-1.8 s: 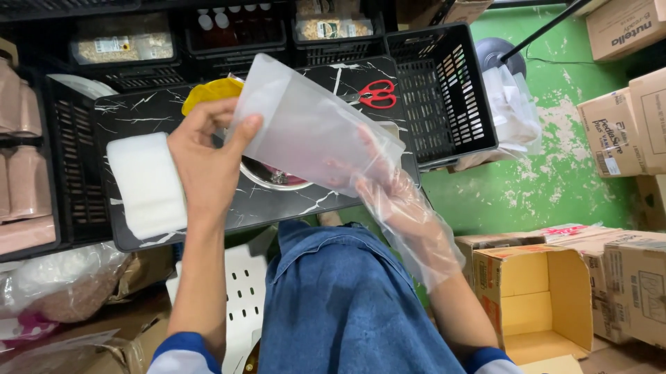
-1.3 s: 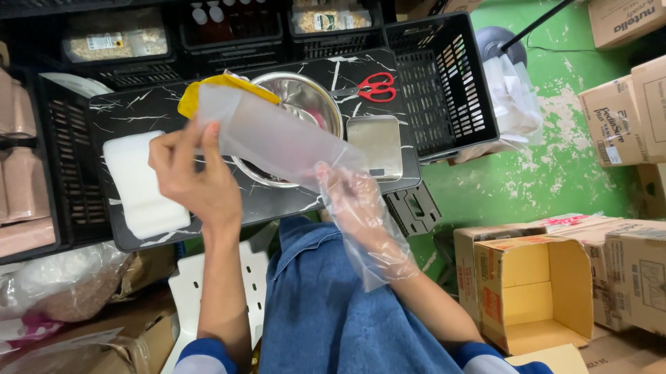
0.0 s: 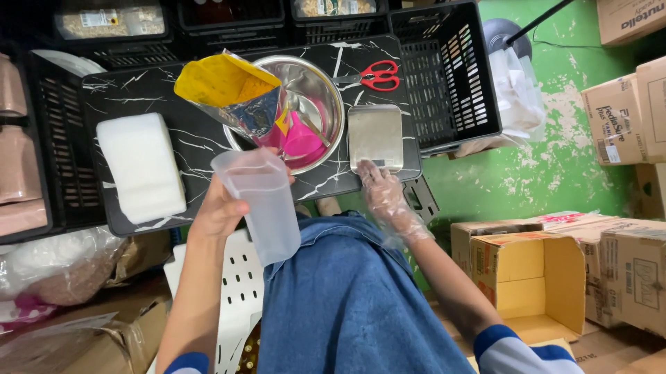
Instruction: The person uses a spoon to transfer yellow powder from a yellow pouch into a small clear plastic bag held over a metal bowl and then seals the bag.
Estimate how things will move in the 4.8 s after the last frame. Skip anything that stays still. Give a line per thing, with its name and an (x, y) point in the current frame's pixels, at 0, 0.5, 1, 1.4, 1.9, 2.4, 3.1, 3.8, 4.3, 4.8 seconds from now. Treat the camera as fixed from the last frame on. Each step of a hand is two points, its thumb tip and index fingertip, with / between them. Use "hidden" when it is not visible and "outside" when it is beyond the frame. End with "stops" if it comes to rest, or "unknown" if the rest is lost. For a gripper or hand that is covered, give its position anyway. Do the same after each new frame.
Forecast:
small clear plastic bag: (264, 203) (262, 208) (269, 205) (276, 201) (283, 200) (273, 221) (266, 226) (249, 184) (253, 183) (260, 179)
metal spoon: hidden hidden hidden hidden hidden (307, 124) (324, 96) (293, 149) (285, 140) (277, 132)
left hand: (255, 213)/(268, 154) (231, 206)/(259, 151) (236, 175)/(235, 182) (245, 177)/(250, 176) (252, 178)/(252, 181) (247, 198)/(245, 196) (263, 217)/(243, 200) (211, 172)/(230, 153) (221, 170)/(237, 150) (237, 174)/(238, 149)
right hand: (370, 189)/(359, 166) (371, 170)/(367, 159) (374, 147)/(409, 132) (337, 159)/(366, 117) (294, 134)/(294, 125) (313, 144)/(312, 130) (342, 98)/(337, 102) (308, 141)/(308, 140) (275, 136)/(279, 137) (303, 118)/(307, 122)

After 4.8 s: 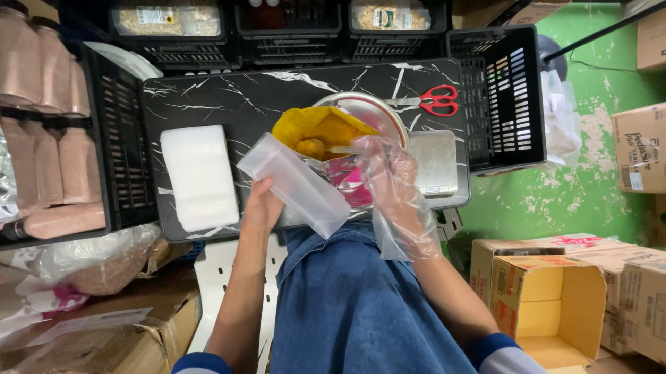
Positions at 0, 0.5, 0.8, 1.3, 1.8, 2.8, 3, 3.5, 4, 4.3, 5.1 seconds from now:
small clear plastic bag: (295, 184) (307, 177) (301, 177) (279, 169) (243, 168) (280, 157) (274, 161) (273, 160) (273, 174) (281, 175) (256, 153)
metal spoon: (338, 151) (360, 145) (347, 148) (352, 130) (345, 134) (296, 168) (286, 173) (338, 142) (348, 153) (352, 157) (351, 131)
left hand: (274, 178)/(274, 151) (294, 174)/(283, 141) (287, 176)/(274, 142) (278, 173)/(251, 133) (269, 186)/(230, 137) (316, 187)/(263, 116) (303, 185)/(257, 124) (307, 184)/(254, 128) (291, 187)/(262, 142) (303, 192)/(275, 140) (290, 183)/(239, 123)
right hand: (366, 139)/(370, 144) (366, 150)/(360, 151) (369, 135)/(356, 144) (409, 120)/(390, 126) (407, 124)/(389, 129) (312, 172)/(304, 178) (305, 174)/(297, 182) (400, 124)/(380, 137) (354, 158)/(353, 158) (362, 145)/(359, 158) (410, 106)/(392, 112)

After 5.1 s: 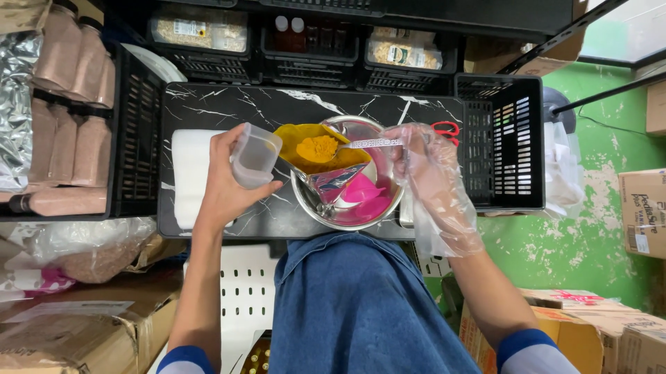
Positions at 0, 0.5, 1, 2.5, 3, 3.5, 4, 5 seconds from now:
small clear plastic bag: (255, 156) (285, 151) (274, 150) (273, 164) (266, 158) (252, 154) (264, 151) (267, 147)
metal spoon: (347, 146) (326, 143) (278, 161) hidden (349, 146) (344, 144) (356, 139) (334, 113)
left hand: (283, 188)/(243, 127) (309, 188)/(277, 119) (307, 175)/(259, 118) (299, 187)/(260, 137) (294, 182)/(251, 128) (282, 180)/(236, 123) (287, 181)/(248, 120) (293, 173)/(252, 115)
right hand: (403, 130)/(386, 134) (368, 118)/(350, 128) (311, 145)/(299, 150) (311, 148)/(332, 157) (384, 135)/(376, 139) (380, 135)/(370, 138) (433, 135)/(401, 134) (378, 106)/(360, 112)

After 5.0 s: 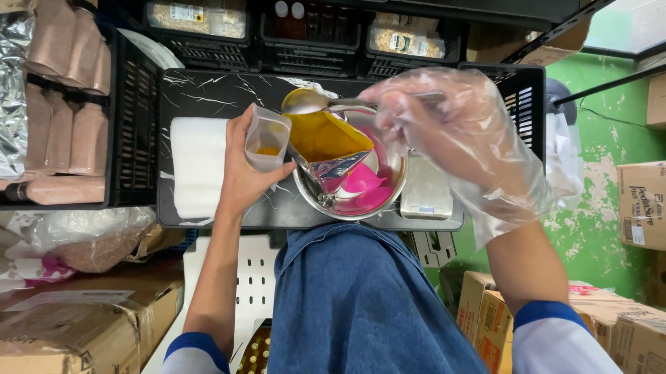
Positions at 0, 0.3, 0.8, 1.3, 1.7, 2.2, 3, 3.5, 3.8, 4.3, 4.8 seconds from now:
small clear plastic bag: (267, 138) (231, 142) (214, 145) (223, 140) (258, 140) (275, 141) (264, 130) (269, 125) (260, 127) (225, 135) (230, 129)
metal spoon: (338, 103) (335, 139) (342, 155) (347, 135) (348, 130) (349, 121) (268, 142) (276, 123) (345, 83) (344, 109) (344, 125)
left hand: (294, 164)/(252, 105) (247, 157)/(214, 99) (245, 177)/(214, 87) (254, 169)/(222, 103) (276, 175)/(243, 107) (290, 174)/(267, 105) (298, 161)/(253, 93) (296, 151)/(247, 90) (286, 150)/(237, 94) (242, 144)/(210, 96) (249, 143)/(207, 95)
right hand: (385, 96)/(365, 102) (350, 148)/(346, 156) (356, 139)/(358, 162) (389, 111)/(378, 118) (398, 106)/(381, 114) (406, 89)/(391, 99) (274, 127)/(271, 139) (290, 87)/(306, 123) (403, 53)/(378, 67) (340, 147)/(337, 147) (345, 123)/(338, 129)

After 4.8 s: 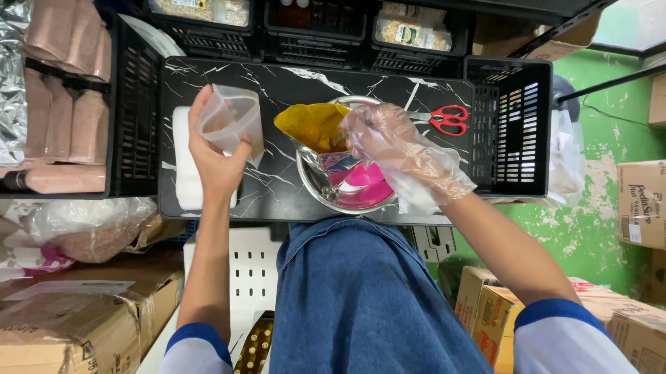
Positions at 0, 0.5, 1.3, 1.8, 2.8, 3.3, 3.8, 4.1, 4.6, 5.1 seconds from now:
small clear plastic bag: (231, 123) (257, 140) (263, 133) (294, 122) (288, 117) (286, 135) (294, 145) (294, 144) (293, 147) (302, 147)
metal spoon: (348, 121) (347, 132) (364, 121) (334, 112) (314, 106) (518, 131) (453, 164) (464, 124) (463, 75) (380, 58)
pink plastic funnel: (365, 179) (365, 179) (365, 179) (365, 179) (365, 179) (365, 179) (374, 171) (394, 138) (386, 87) (326, 97)
left hand: (250, 137)/(207, 88) (277, 158)/(238, 119) (283, 162)/(249, 104) (305, 156)/(281, 90) (307, 145)/(269, 85) (303, 152)/(284, 109) (308, 169)/(303, 119) (307, 170)/(304, 119) (305, 170)/(300, 120) (309, 176)/(307, 124)
right hand: (348, 118)/(341, 124) (397, 116)/(379, 118) (426, 108)/(406, 112) (386, 92)/(360, 95) (346, 83)/(331, 92) (588, 77)/(550, 93) (386, 164)/(389, 168) (398, 124)/(397, 134) (387, 73)/(386, 63) (322, 91)/(306, 92)

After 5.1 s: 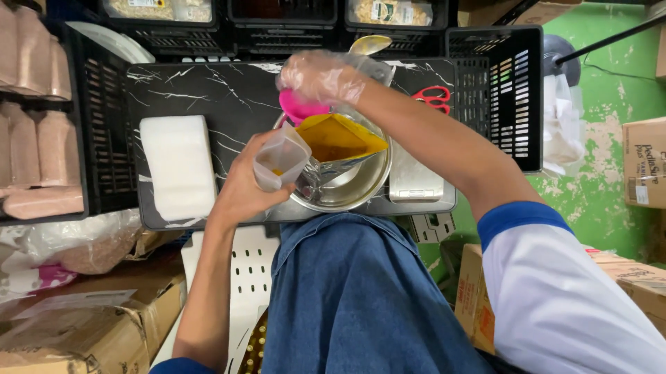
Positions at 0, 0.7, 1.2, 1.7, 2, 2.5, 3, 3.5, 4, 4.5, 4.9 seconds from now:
small clear plastic bag: (281, 158) (301, 161) (342, 160) (315, 171) (297, 169) (317, 159) (324, 157) (316, 151) (302, 140) (319, 140) (320, 137)
yellow foil pouch: (338, 143) (349, 141) (380, 132) (392, 138) stops
metal spoon: (359, 50) (395, 134) (421, 127) (501, 126) (474, 131) (418, 137) (379, 142) (410, 139) (410, 140) (412, 139) (427, 139)
pink plastic funnel: (300, 104) (320, 108) stops
left hand: (291, 187)/(283, 133) (306, 196)/(300, 137) (344, 197)/(342, 135) (335, 194)/(317, 141) (316, 184)/(283, 145) (327, 183)/(305, 135) (342, 183)/(315, 133) (342, 173)/(304, 120) (333, 160)/(289, 99) (345, 164)/(309, 109) (346, 163)/(309, 104)
right hand: (300, 92)/(284, 93) (379, 147)/(383, 145) (412, 133)/(414, 135) (579, 99)/(529, 91) (554, 111)/(508, 140) (382, 135)/(383, 144) (415, 122)/(389, 146) (469, 116)/(438, 142) (469, 124)/(446, 143) (479, 124)/(459, 140) (493, 125)/(476, 151)

